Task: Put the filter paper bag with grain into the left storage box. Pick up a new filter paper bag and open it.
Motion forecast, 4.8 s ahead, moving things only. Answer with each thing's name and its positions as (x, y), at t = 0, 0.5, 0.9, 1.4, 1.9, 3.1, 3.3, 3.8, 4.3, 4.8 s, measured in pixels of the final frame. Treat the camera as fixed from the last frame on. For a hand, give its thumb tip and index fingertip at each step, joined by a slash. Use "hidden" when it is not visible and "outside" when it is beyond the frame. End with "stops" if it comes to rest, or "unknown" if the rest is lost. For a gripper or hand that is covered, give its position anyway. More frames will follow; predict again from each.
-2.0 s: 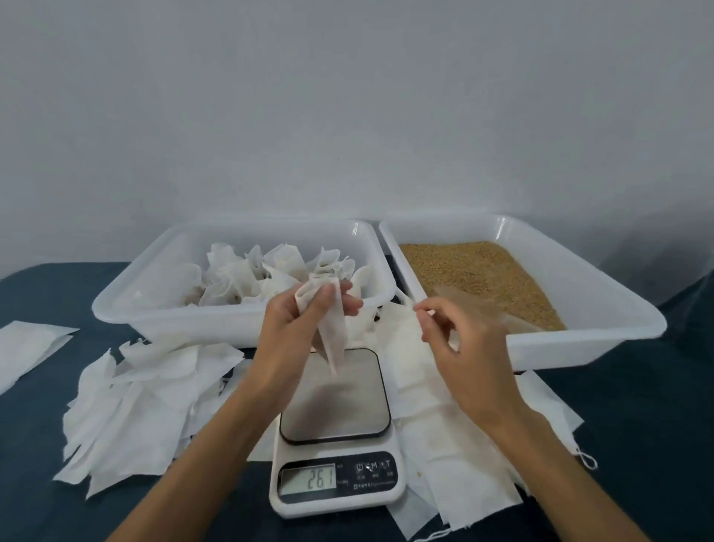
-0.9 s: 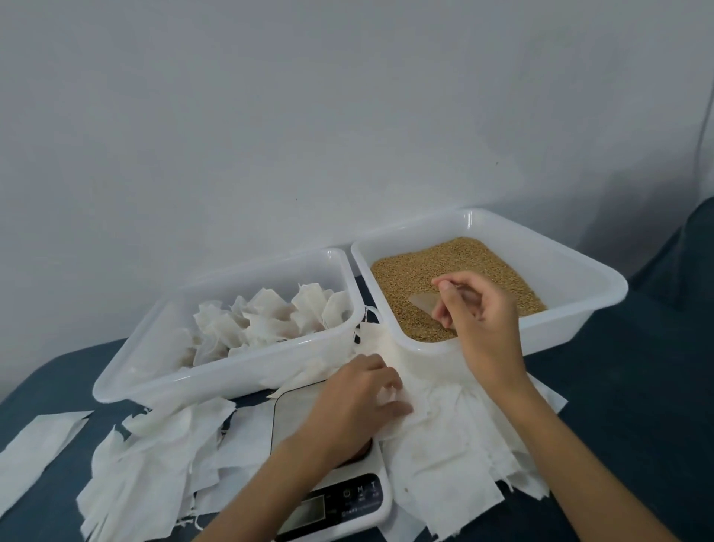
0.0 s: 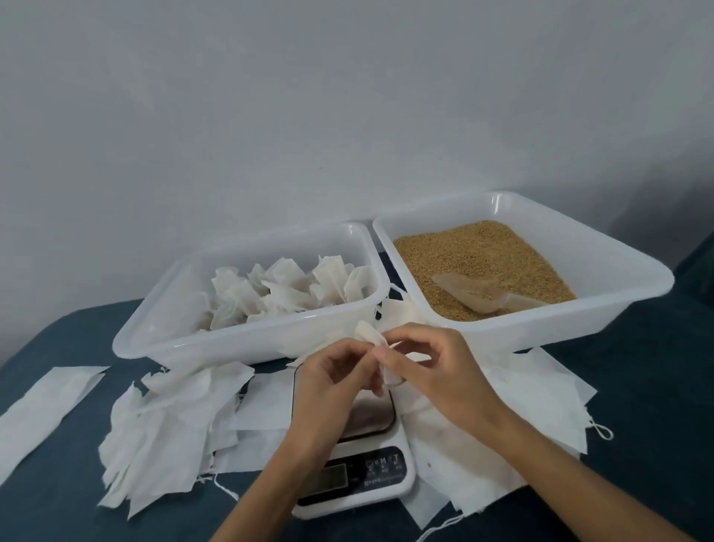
white filter paper bag: (377, 349) (376, 347) (379, 367) (380, 341) (372, 339) (373, 336) (376, 341) (380, 342) (372, 349) (351, 357)
left hand: (378, 351)/(385, 360) (358, 343)/(365, 359) (365, 349)/(370, 364) (362, 350)/(337, 324) (343, 352)/(349, 359) (339, 339)/(342, 328) (342, 345)/(345, 330) (343, 345)/(340, 323) (378, 360)/(359, 315) (387, 352)/(376, 346)
right hand: (378, 346)/(372, 345) (403, 338)/(393, 337) (398, 347)/(377, 348) (401, 322)/(395, 335) (395, 333)/(403, 339) (393, 334)/(402, 359) (395, 330)/(416, 358) (399, 329)/(434, 367) (391, 336)/(424, 368) (426, 252)/(422, 248)

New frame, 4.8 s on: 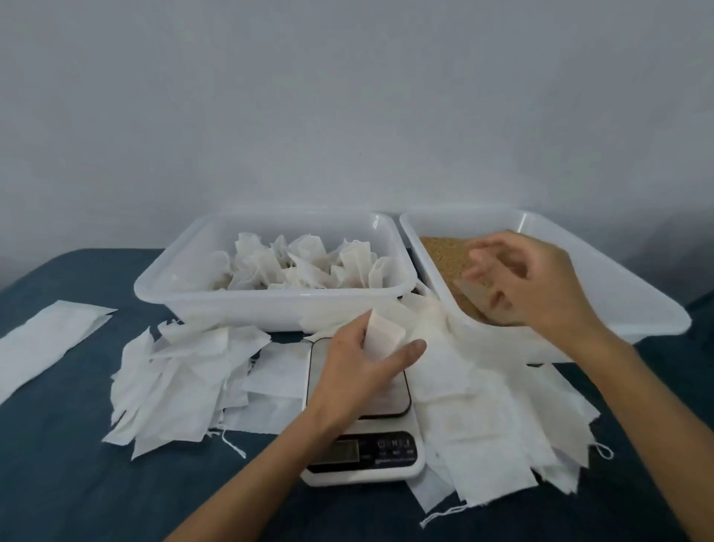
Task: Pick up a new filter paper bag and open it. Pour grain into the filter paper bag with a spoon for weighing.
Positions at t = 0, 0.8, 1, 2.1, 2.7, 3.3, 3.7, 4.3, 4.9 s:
clear plastic scoop: (482, 296) (510, 282) (481, 273) (493, 261) (455, 289) (444, 291) (439, 290) (436, 291) (428, 287)
white filter paper bag: (383, 339) (360, 310) (358, 310) (368, 321) (376, 324) (378, 330) (378, 332) (379, 332) (369, 327)
left hand: (419, 340)/(408, 332) (391, 315)/(380, 305) (387, 311)/(378, 309) (400, 328)/(392, 313) (406, 335)/(395, 315) (411, 337)/(402, 327) (413, 338)/(407, 313) (412, 338)/(406, 317) (402, 326)/(398, 310)
right hand: (473, 251)/(468, 247) (536, 287)/(544, 282) (502, 279)/(506, 276) (511, 280)/(516, 275) (491, 292)/(474, 276) (491, 283)/(469, 264) (502, 275)/(471, 259) (493, 277)/(468, 257) (482, 279)/(462, 258)

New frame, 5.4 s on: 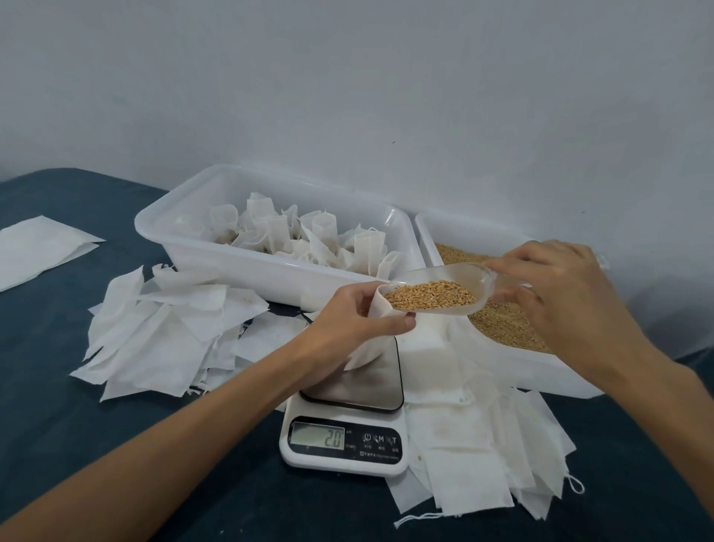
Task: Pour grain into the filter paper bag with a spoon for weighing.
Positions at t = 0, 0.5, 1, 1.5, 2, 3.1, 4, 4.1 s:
clear plastic scoop: (444, 291) (433, 290) (434, 291) (435, 293) (436, 293) (455, 284) (495, 321) (493, 318)
left hand: (408, 325)/(411, 310) (395, 335)/(399, 306) (397, 339)/(403, 304) (397, 338)/(403, 308) (397, 339)/(403, 310) (399, 330)/(402, 299) (394, 336)/(398, 298) (395, 341)/(401, 303)
right hand: (502, 294)/(486, 269) (495, 287)/(479, 268) (493, 289)/(481, 266) (491, 294)/(476, 271) (492, 296)/(479, 273) (483, 302)/(483, 285) (515, 345)/(528, 335) (516, 321)/(526, 309)

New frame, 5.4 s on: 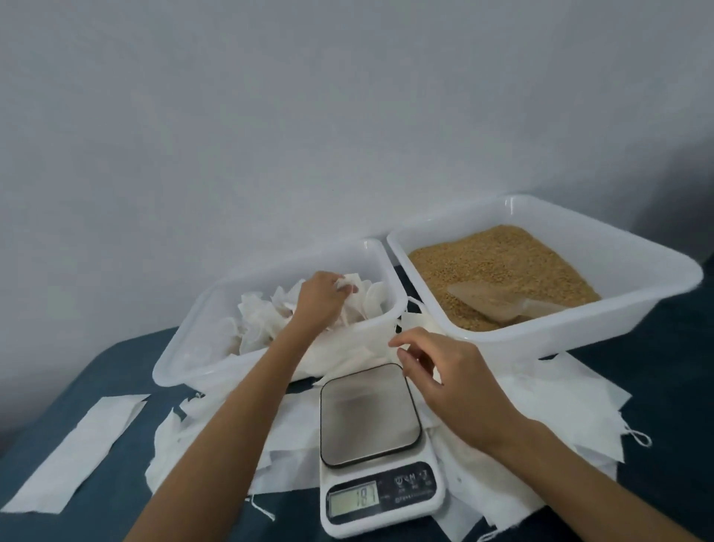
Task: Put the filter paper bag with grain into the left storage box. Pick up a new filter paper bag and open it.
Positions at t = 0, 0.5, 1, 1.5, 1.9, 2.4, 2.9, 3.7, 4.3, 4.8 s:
white filter paper bag: (345, 293) (344, 306) (343, 318) stops
white filter paper bag: hidden hidden hidden (377, 364) (380, 360) (381, 354) (372, 360) (389, 352) (379, 352) (377, 356)
left hand: (348, 286)/(354, 295) (385, 334)/(384, 342) (316, 406)/(350, 384) (349, 342)/(356, 354) (356, 356)/(359, 371) (361, 354)/(354, 347) (355, 355)/(359, 370) (380, 368)/(382, 369) (387, 371)/(393, 374) (361, 352)/(368, 377)
right hand: (401, 351)/(388, 347) (392, 400)/(396, 406) (414, 366)/(407, 384) (390, 361)/(392, 356) (400, 354)/(397, 332) (400, 350)/(401, 326) (397, 363)/(398, 339) (386, 364)/(404, 364) (377, 371)/(392, 362) (399, 361)/(385, 365)

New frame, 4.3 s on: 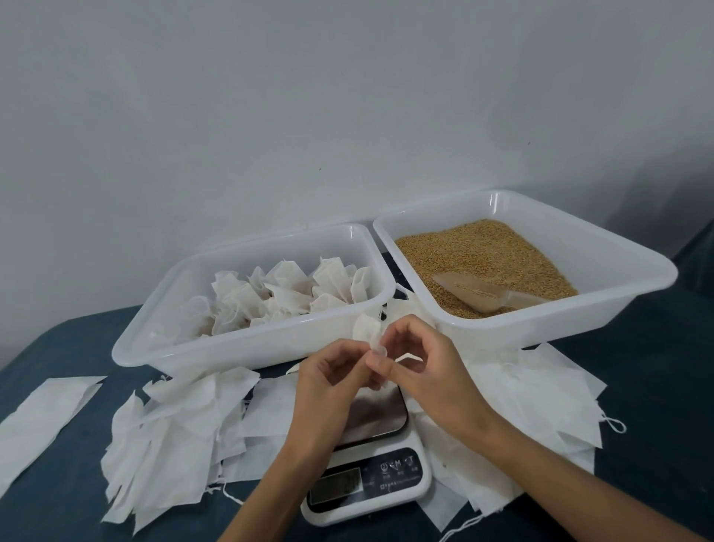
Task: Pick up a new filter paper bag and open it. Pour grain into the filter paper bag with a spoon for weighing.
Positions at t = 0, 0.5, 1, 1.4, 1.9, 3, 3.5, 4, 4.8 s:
clear plastic scoop: (481, 293) (481, 293) (481, 293) (481, 293) (481, 293) hidden (481, 292) (498, 269) (486, 268)
white filter paper bag: (369, 335) (367, 339) (372, 327) (373, 331) (372, 327) (363, 360) (357, 348) (341, 340) (343, 339)
left hand: (376, 356)/(382, 359) (350, 335)/(356, 362) (353, 333)/(367, 336) (359, 353)/(369, 339) (352, 346)/(350, 322) (397, 368)/(378, 326) (389, 345)/(378, 338) (370, 336)/(363, 336) (371, 339)/(356, 323)
right hand: (368, 355)/(382, 346) (390, 345)/(375, 349) (395, 320)/(394, 329) (402, 322)/(412, 324) (400, 317)/(405, 334) (340, 322)/(370, 351) (493, 287)/(502, 273) (531, 266)/(531, 262) (520, 284)/(518, 272)

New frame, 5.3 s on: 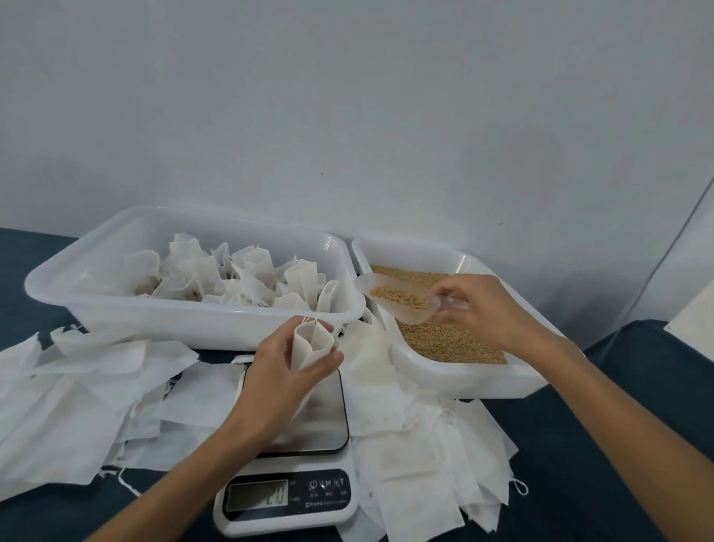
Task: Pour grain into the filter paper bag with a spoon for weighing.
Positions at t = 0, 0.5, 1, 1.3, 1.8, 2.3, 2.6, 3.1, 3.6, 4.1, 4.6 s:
clear plastic scoop: (404, 298) (369, 317) (365, 313) (365, 313) (364, 313) (363, 314) stops
white filter paper bag: (311, 346) (310, 348) (314, 350) (316, 351) (308, 360) stops
right hand: (431, 322)/(424, 307) (409, 320)/(389, 294) (409, 308)/(386, 281) stops

